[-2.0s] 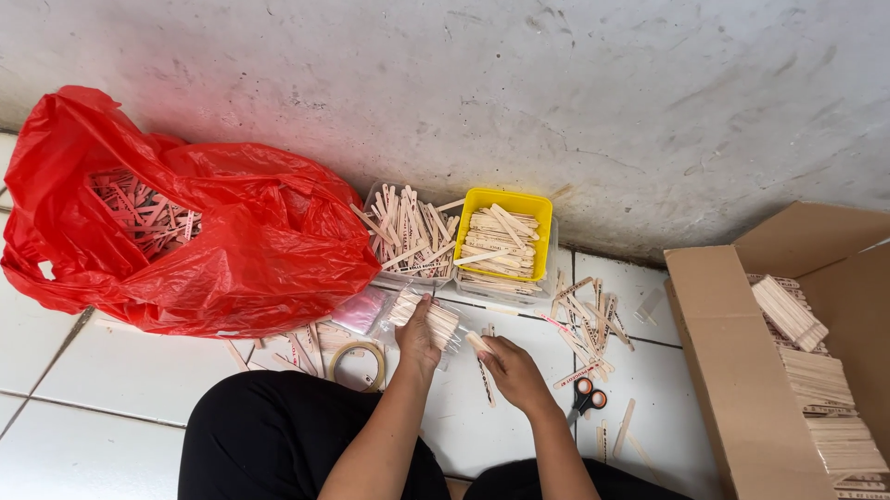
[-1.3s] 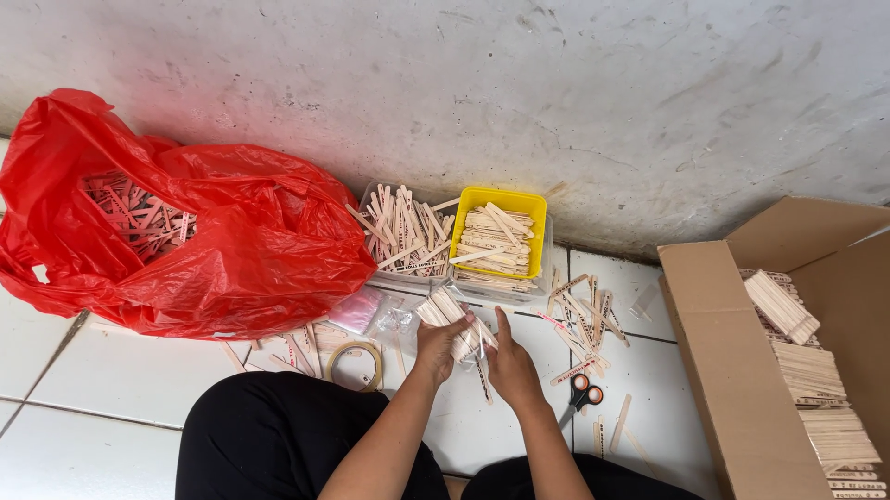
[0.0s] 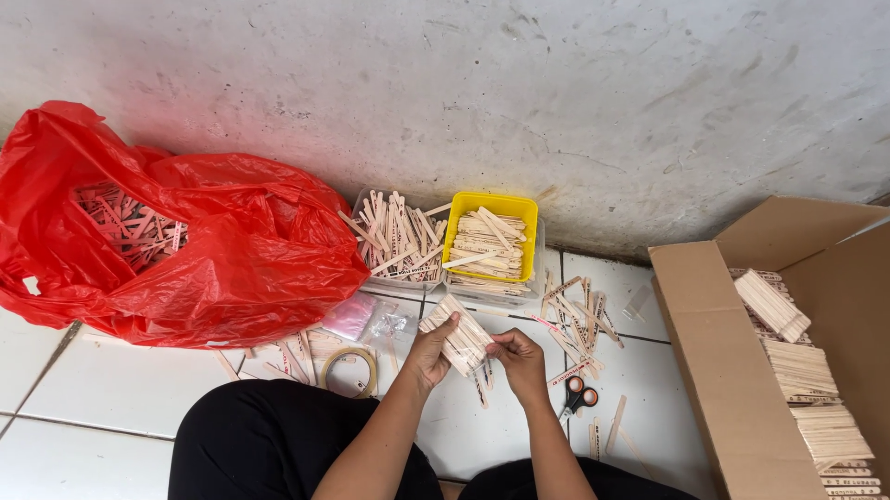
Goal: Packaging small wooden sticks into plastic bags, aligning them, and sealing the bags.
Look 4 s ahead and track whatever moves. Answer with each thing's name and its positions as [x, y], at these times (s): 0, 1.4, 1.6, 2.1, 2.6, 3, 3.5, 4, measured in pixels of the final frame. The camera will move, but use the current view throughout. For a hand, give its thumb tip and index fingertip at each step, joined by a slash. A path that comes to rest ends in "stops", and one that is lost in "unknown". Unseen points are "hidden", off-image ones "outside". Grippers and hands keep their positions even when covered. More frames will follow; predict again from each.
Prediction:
clear plastic bag of wooden sticks: [458, 335] [441, 322] [442, 325] stops
left hand: [453, 317]/[453, 314] [427, 306]/[427, 303] [427, 309]/[427, 305] [429, 311]/[429, 309] stops
right hand: [486, 344]/[488, 337] [520, 344]/[522, 340] [562, 346]/[579, 335] [594, 329]/[589, 325] [595, 321]/[585, 324] [603, 310]/[582, 298] [600, 311]/[583, 301] [593, 319]/[583, 312]

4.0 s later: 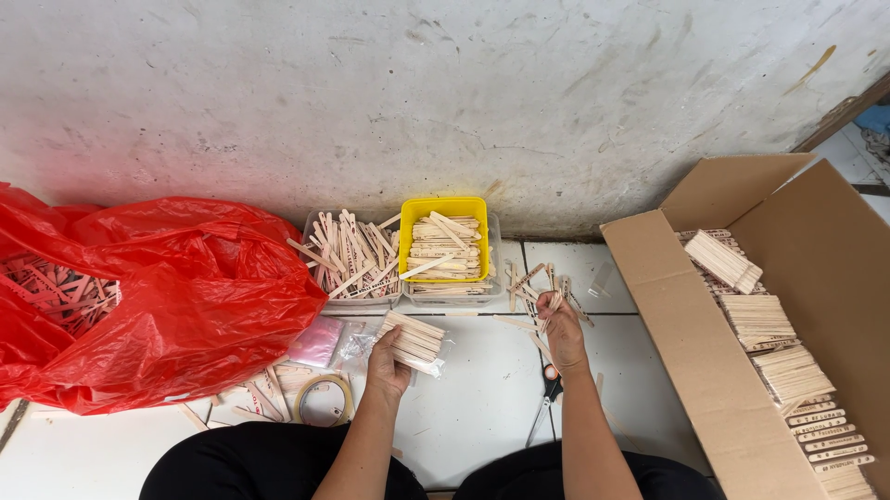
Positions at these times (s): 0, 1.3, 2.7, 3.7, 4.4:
clear plastic bag of wooden sticks: [412, 342] [413, 336] [415, 331] [395, 325] [395, 323]
small bunch of printed wooden sticks: [552, 307] [488, 322] [478, 324] [437, 343] [430, 344]
right hand: [546, 307]/[537, 302] [490, 311]/[479, 304] [480, 310]/[470, 318] [447, 350]/[435, 336] [438, 350]/[430, 339]

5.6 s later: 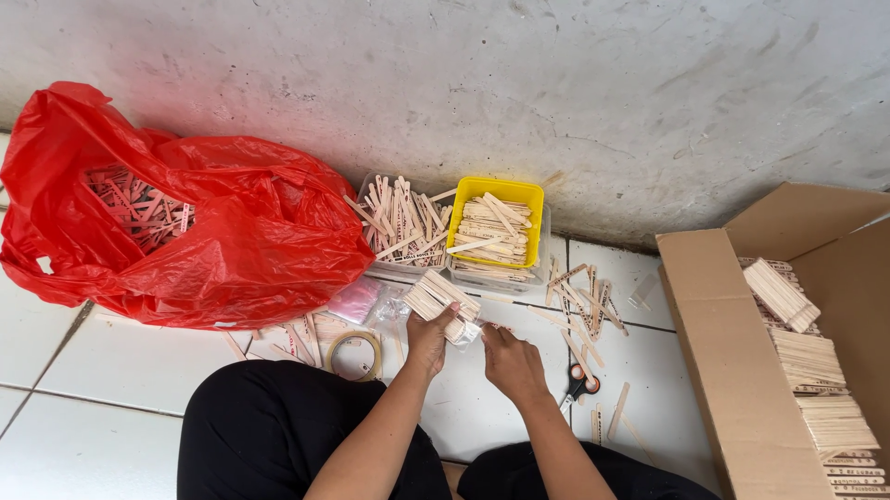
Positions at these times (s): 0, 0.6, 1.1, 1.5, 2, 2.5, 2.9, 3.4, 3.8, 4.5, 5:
clear plastic bag of wooden sticks: [442, 306] [447, 305] [466, 313] [469, 317] [455, 317] [410, 261] [411, 252] stops
left hand: [458, 307]/[438, 296] [465, 318]/[444, 301] [485, 329]/[471, 314] [486, 333]/[490, 327] [455, 308]/[458, 313] [404, 244]/[406, 252] [406, 236]/[406, 243] stops
right hand: [488, 337]/[484, 330] [483, 360]/[476, 328] [480, 338]/[494, 306] [485, 339]/[491, 315] [458, 350]/[469, 327] [493, 233]/[492, 230] [502, 214]/[503, 211] [502, 206]/[495, 210] [513, 197]/[502, 192] [506, 195]/[497, 192] [505, 199]/[497, 197]

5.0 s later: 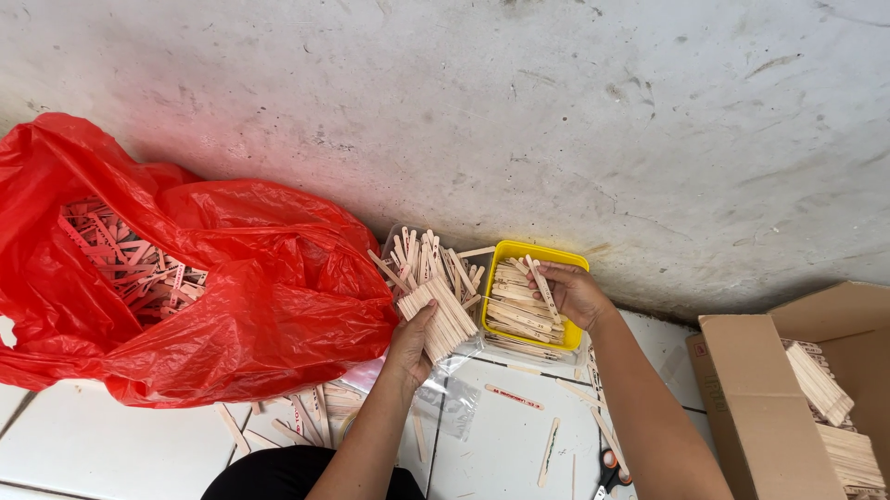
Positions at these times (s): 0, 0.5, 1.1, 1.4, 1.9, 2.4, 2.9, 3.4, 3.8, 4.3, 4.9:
clear plastic bag of wooden sticks: [438, 319] [438, 320] [438, 319] [438, 320] [437, 321] [437, 320] [437, 319] [438, 322] [437, 320] [436, 330] [463, 364]
printed wooden stick: [542, 289] [557, 277] [548, 276] [563, 270] stops
printed wooden stick: hidden hidden hidden hidden hidden hidden hidden hidden [543, 252] [620, 290] [592, 396]
left hand: [433, 305]/[428, 305] [433, 306]/[427, 305] [431, 303]/[426, 303] [431, 305]/[426, 304] [432, 305]/[426, 305] [432, 305]/[426, 305] [431, 305]/[425, 304] [432, 306]/[425, 306] [432, 306]/[425, 306] [434, 315]/[428, 314] [457, 359]/[459, 351]
right hand: [541, 269]/[531, 266] [556, 256]/[549, 249] [553, 242]/[549, 238] [534, 291]/[528, 274] [538, 294]/[530, 285] [539, 291]/[533, 283] [544, 287]/[539, 279] [544, 287]/[537, 280] [553, 266]/[547, 259] [622, 313]/[629, 313] [596, 414]/[606, 401]

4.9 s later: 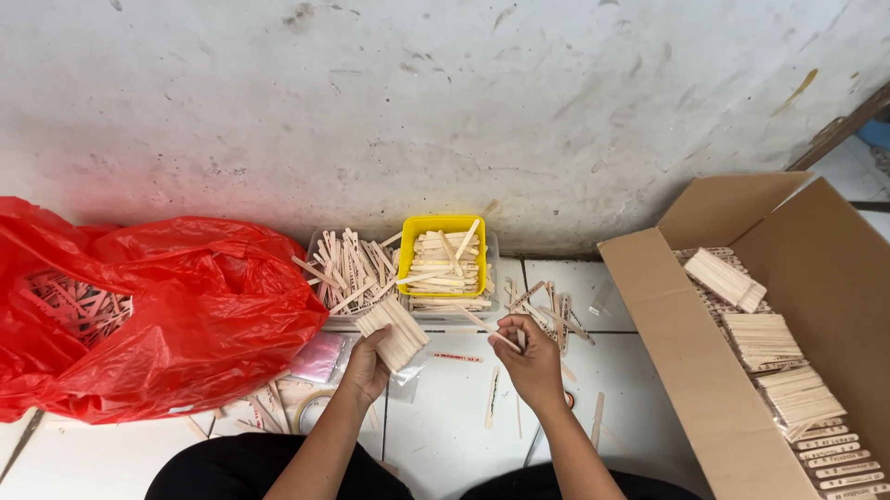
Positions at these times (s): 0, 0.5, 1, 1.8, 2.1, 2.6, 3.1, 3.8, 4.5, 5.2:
clear plastic bag of wooden sticks: [394, 335] [404, 331] [404, 332] [400, 336] [386, 326] [387, 322] [387, 323] [387, 324] [425, 343] [429, 337]
printed wooden stick: [485, 326] [488, 317] [488, 328] [474, 334] [447, 359] [425, 358] [428, 359] [425, 360] hidden hidden
left hand: [384, 330]/[391, 325] [399, 349]/[400, 331] [400, 348]/[401, 331] [397, 350]/[397, 333] [385, 340]/[378, 322] [389, 332]/[381, 323] [390, 332]/[381, 327] [392, 335]/[380, 328] [427, 361]/[415, 345] [424, 348]/[428, 356]
right hand: [492, 341]/[497, 328] [500, 342]/[512, 336] [505, 346]/[508, 354] [494, 351]/[502, 352] [463, 376]/[465, 365] [447, 378]/[450, 369] [449, 369]/[447, 366] [452, 373]/[443, 362] [425, 380]/[444, 356] [426, 382]/[448, 341]

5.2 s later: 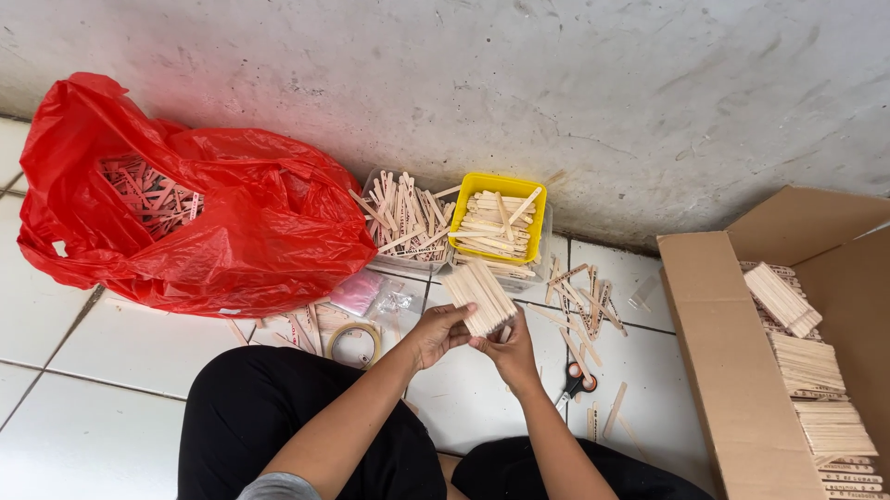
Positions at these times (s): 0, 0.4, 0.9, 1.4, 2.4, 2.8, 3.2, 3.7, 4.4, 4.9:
clear plastic bag of wooden sticks: [480, 297] [486, 304] [485, 301] [482, 301] [485, 328] [485, 326] [485, 327] [490, 326] [497, 332] [496, 331]
left hand: [474, 306]/[474, 315] [480, 312]/[476, 323] [480, 315]/[479, 320] [479, 320]/[477, 323] [481, 332]/[484, 313] [473, 320]/[476, 317] [472, 321]/[479, 317] [478, 327]/[485, 325] [487, 334]/[493, 328] [498, 334]/[498, 329]
right hand: [470, 339]/[497, 305] [469, 338]/[504, 296] [469, 334]/[502, 297] [476, 334]/[498, 305] [499, 335]/[495, 314] [527, 334]/[518, 310] [519, 341]/[510, 331] [518, 334]/[510, 333] [516, 338]/[514, 328] [512, 334]/[512, 318]

